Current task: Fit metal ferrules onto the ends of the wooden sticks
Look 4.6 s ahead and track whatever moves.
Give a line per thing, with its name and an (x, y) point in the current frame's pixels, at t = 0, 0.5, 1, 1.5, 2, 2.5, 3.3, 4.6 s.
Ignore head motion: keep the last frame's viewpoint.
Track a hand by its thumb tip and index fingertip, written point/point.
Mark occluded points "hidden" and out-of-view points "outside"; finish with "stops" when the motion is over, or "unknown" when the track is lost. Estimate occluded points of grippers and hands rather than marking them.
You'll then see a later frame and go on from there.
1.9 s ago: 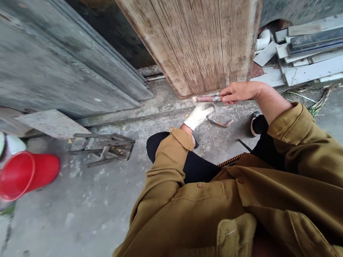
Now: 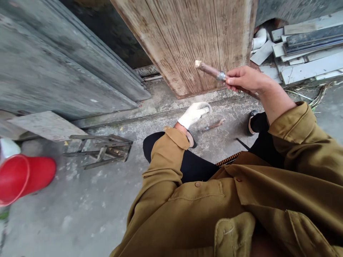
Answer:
straight wooden stick wrapped with wire: hidden (222, 123) (226, 117) (224, 99) (224, 84) (224, 78) (225, 111) (219, 108)
curved wooden stick: (213, 126) (212, 112) (213, 111) (213, 111) (214, 111) (215, 111) (215, 111) hidden
left hand: (213, 111)/(211, 113) (211, 111)/(209, 112) (212, 111)/(210, 113) (218, 113)/(215, 115) (220, 112)/(217, 116) (218, 111)/(215, 115) (215, 110)/(213, 113) (211, 107)/(209, 109)

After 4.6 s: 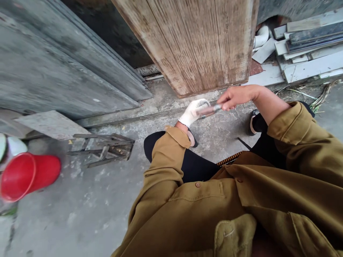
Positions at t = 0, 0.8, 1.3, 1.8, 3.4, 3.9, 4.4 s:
straight wooden stick wrapped with wire: (220, 107) (221, 98) (220, 88) (224, 74) (226, 121) (230, 106) (228, 102)
left hand: (211, 106)/(210, 109) (217, 111)/(215, 113) (218, 112)/(216, 115) (220, 111)/(217, 115) (212, 110)/(210, 112) (214, 112)/(212, 114) (218, 114)/(216, 117)
right hand: (221, 109)/(225, 109) (224, 102)/(225, 103) (220, 93)/(223, 94) (220, 77)/(224, 84) (228, 121)/(231, 121) (228, 116)/(233, 113) (230, 109)/(235, 109)

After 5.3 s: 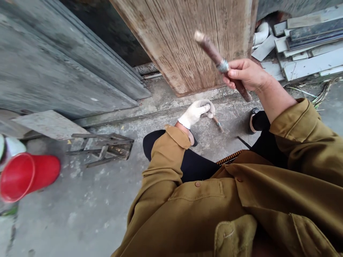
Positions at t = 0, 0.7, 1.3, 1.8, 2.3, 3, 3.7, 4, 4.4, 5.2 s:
straight wooden stick wrapped with wire: (224, 68) (236, 107) (231, 112) (216, 105) (220, 84) (228, 103) (234, 118) (228, 89) (225, 82) (228, 99)
left hand: (214, 106)/(212, 112) (213, 105)/(213, 110) (218, 117)/(219, 120) (223, 111)/(221, 111) (218, 105)/(217, 101) (210, 109)/(210, 110) (218, 118)/(220, 117) (215, 101)/(217, 103) (216, 106)/(217, 108) (213, 106)/(213, 108)
right hand: (227, 79)/(227, 82) (232, 113)/(239, 109) (232, 110)/(233, 112) (217, 109)/(223, 110) (210, 83)/(218, 89) unknown

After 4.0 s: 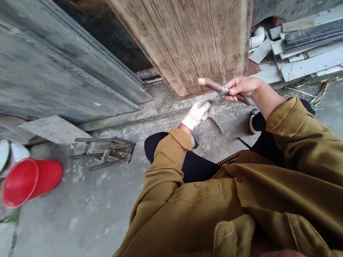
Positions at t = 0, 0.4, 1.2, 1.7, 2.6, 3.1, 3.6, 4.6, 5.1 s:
straight wooden stick wrapped with wire: (226, 91) (223, 83) (227, 100) (221, 88) (227, 115) (229, 114) (226, 89) (222, 74) (220, 78)
left hand: (214, 103)/(216, 105) (215, 107)/(216, 109) (212, 107)/(212, 110) (214, 111)/(215, 115) (210, 105)/(208, 109) (211, 108)/(208, 111) (213, 108)/(214, 114) (205, 97)/(210, 98) (201, 92)/(202, 99)
right hand: (219, 94)/(224, 99) (218, 84)/(220, 88) (226, 106)/(230, 103) (222, 96)/(225, 96) (229, 117)/(233, 116) (234, 116)/(235, 115) (229, 95)/(232, 96) (217, 74)/(218, 80) (216, 78)/(216, 83)

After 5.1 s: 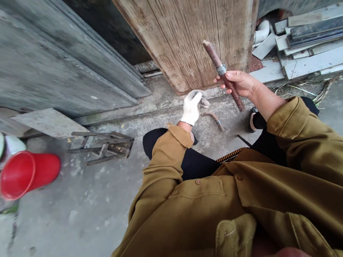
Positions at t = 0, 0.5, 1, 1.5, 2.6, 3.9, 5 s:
straight wooden stick wrapped with wire: (223, 73) (218, 74) (217, 73) (216, 74) (211, 81) (212, 68) (205, 87)
left hand: (203, 87)/(204, 95) (206, 91)/(205, 93) (206, 95)/(207, 98) (194, 87)/(202, 93) (199, 88)/(202, 92) (204, 93)/(203, 89) (209, 110)/(208, 101)
right hand: (219, 73)/(218, 78) (215, 74)/(214, 80) (212, 71)/(212, 78) (212, 74)/(212, 78) (206, 76)/(206, 81) (201, 84)/(208, 74) (204, 102)/(205, 93)

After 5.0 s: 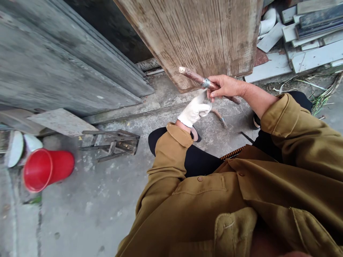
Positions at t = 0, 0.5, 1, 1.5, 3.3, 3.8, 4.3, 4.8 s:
straight wooden stick wrapped with wire: (208, 84) (216, 82) (216, 85) (216, 81) (233, 94) (228, 73) (231, 62) (243, 104)
left hand: (212, 109)/(211, 99) (209, 103)/(210, 95) (203, 89)/(202, 92) (207, 93)/(206, 90) (213, 107)/(216, 108) (221, 105)/(220, 108) (219, 103)/(216, 108) (214, 103)/(214, 106)
right hand: (207, 100)/(208, 91) (205, 92)/(210, 82) (206, 95)/(211, 87) (205, 91)/(210, 82) (229, 90)/(235, 93) (226, 78)/(229, 83) (231, 66)/(234, 73) (240, 108)/(246, 107)

